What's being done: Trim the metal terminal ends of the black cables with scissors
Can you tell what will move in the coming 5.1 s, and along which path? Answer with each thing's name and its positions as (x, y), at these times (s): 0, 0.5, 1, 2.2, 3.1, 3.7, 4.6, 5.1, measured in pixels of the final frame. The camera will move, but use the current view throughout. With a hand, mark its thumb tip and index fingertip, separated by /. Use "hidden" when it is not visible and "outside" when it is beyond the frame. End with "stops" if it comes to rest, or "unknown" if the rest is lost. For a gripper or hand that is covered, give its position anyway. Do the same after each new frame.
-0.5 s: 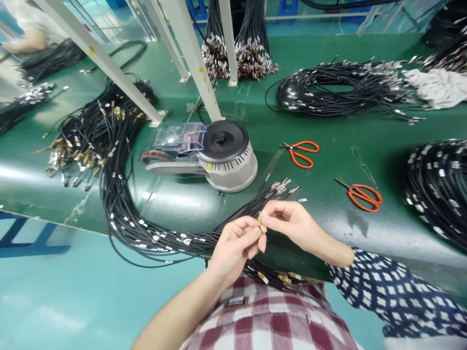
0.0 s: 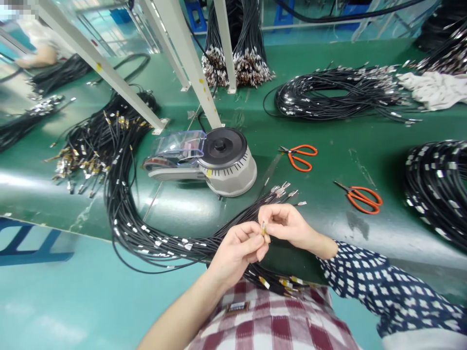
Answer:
black cable with metal terminal: (263, 229) (260, 231) (258, 228) (287, 233) (248, 260) (309, 263) stops
black cable with metal terminal: hidden hidden hidden hidden hidden hidden (296, 207) (295, 222)
small piece of yellow tape: (209, 173) (209, 173) (209, 173) (209, 173) (202, 184) (259, 243) (290, 217) (303, 206)
left hand: (266, 234)/(265, 242) (265, 232)/(258, 238) (262, 231)/(263, 242) (290, 237)/(286, 247) (253, 249)/(252, 256) (259, 235)/(251, 241) (268, 227)/(271, 226) (284, 228)/(288, 217)
right hand: (264, 228)/(266, 230) (260, 226)/(264, 231) (258, 231)/(256, 228) (288, 222)/(299, 235) (198, 188)/(205, 198) (247, 223)/(262, 251) (311, 208)/(309, 203) (303, 217)/(303, 207)

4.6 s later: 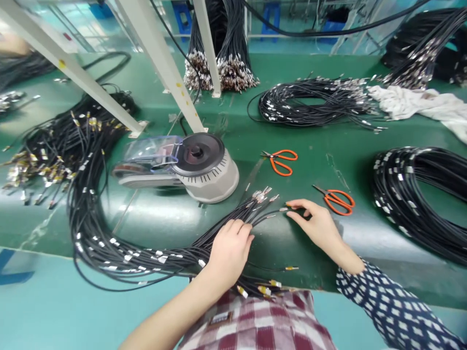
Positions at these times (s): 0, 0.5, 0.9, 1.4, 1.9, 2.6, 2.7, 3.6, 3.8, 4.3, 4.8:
orange-handled scissors: (335, 200) (335, 200) (335, 200) (335, 200) (335, 198) (326, 249) (331, 260) (320, 269) (317, 271) (315, 274) (315, 275)
black cable with metal terminal: (277, 211) (273, 227) (265, 226) (250, 221) (249, 227) (270, 248) (272, 252) (271, 261) (272, 265) (270, 270) (271, 268)
small piece of yellow tape: (267, 222) (281, 210) (272, 206) hidden hidden hidden hidden hidden (297, 252) (302, 255) (304, 254)
left hand: (249, 233)/(252, 231) (262, 234)/(266, 222) (262, 230)/(265, 233) (252, 230)/(253, 235) (254, 233)/(254, 238) (268, 250)/(270, 255) (268, 252)/(273, 255) (265, 263)/(271, 264) (265, 266)/(271, 267) (262, 269)/(272, 269) (264, 270)/(272, 269)
right hand: (290, 211)/(289, 206) (280, 222)/(281, 211) (270, 217)/(272, 206) (269, 218)/(273, 209) (330, 197)/(335, 190) (319, 255)/(317, 225) (320, 274)/(314, 234) unknown

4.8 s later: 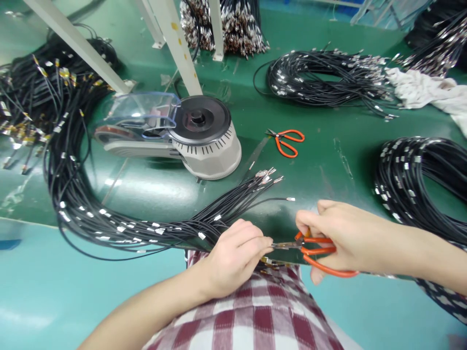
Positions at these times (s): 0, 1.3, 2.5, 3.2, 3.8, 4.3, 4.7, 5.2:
orange-handled scissors: (317, 253) (323, 239) (316, 244) (317, 248) (333, 185) (330, 182) stops
black cable with metal terminal: (274, 245) (279, 229) (277, 238) (277, 239) (259, 219) (242, 210) (238, 213) (233, 213)
small piece of yellow tape: (306, 233) hidden hidden hidden hidden hidden (253, 213) (250, 218)
left hand: (267, 246)/(275, 245) (270, 228)/(278, 229) (271, 234)/(276, 239) (271, 237)/(278, 242) (251, 219)/(260, 222) (241, 215)/(245, 213) (244, 217)/(243, 215) (249, 220)/(247, 218)
right hand: (319, 255)/(322, 245) (312, 233)/(322, 228) (302, 258)/(318, 234) (307, 245)/(324, 241) (330, 183)/(336, 179) unknown

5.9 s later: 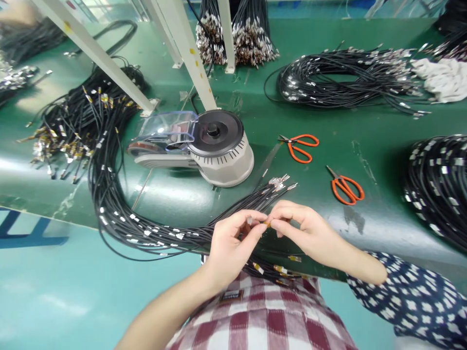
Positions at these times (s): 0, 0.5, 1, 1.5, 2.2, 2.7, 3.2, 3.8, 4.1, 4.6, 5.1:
black cable with metal terminal: (250, 222) (248, 219) (252, 215) (256, 216) (256, 216) (257, 214) (255, 214) (256, 218) (256, 217) (256, 221) (254, 224)
small piece of yellow tape: (268, 224) (270, 217) (269, 216) (257, 219) (256, 217) (257, 217) (255, 216) (256, 219) (256, 218) (256, 222) (254, 225)
left hand: (263, 225)/(265, 221) (263, 221)/(260, 228) (264, 220)/(257, 211) (261, 222)/(260, 208) (261, 222)/(260, 207) (263, 224)/(255, 221) (262, 222)/(252, 225) (262, 223)/(256, 230) (265, 224)/(254, 222) (262, 225)/(254, 228) (260, 228)/(254, 231)
right hand: (270, 221)/(274, 236) (276, 212)/(273, 222) (268, 216)/(271, 223) (258, 218)/(265, 226) (254, 215)/(263, 224) (260, 214)/(264, 221) (259, 215)/(259, 217) (255, 217)/(259, 218) (256, 216)/(262, 219) (256, 219)/(260, 224) (254, 225)/(254, 222)

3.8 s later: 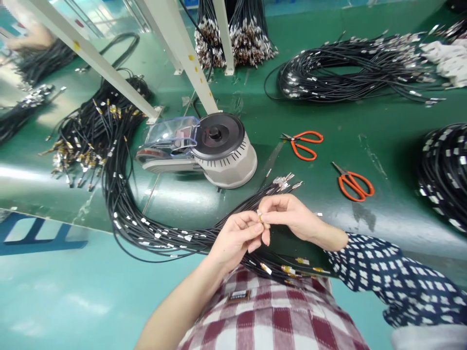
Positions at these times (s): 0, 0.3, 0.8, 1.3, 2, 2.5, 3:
black cable with metal terminal: (260, 218) (261, 217) (261, 221) (259, 224) (267, 223) (269, 222) hidden
left hand: (267, 223)/(262, 230) (270, 224)/(260, 222) (267, 225)/(260, 228) (265, 228)/(260, 231) (275, 231)/(264, 230) (277, 226)/(276, 238) (289, 274)/(276, 254)
right hand: (260, 217)/(264, 218) (260, 217)/(267, 219) (261, 220)/(265, 224) (259, 225)/(259, 223) (266, 213)/(268, 217) (301, 194)/(291, 189) (276, 226)/(264, 203)

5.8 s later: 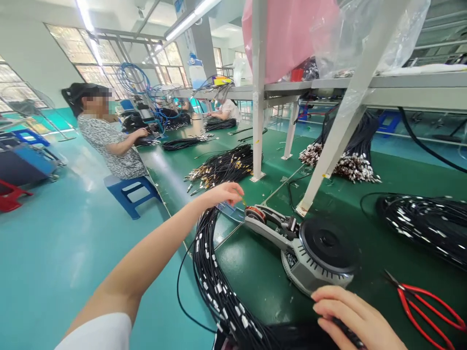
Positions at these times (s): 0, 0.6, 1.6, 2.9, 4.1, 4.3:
left hand: (243, 200)/(242, 198) (249, 196)/(249, 194) (265, 203)/(266, 207) (270, 205)/(271, 207) stops
right hand: (322, 319)/(318, 315) (333, 344)/(323, 339) (288, 292)/(284, 294) (299, 303)/(298, 308) (285, 288)/(291, 293) (291, 294)/(296, 297)

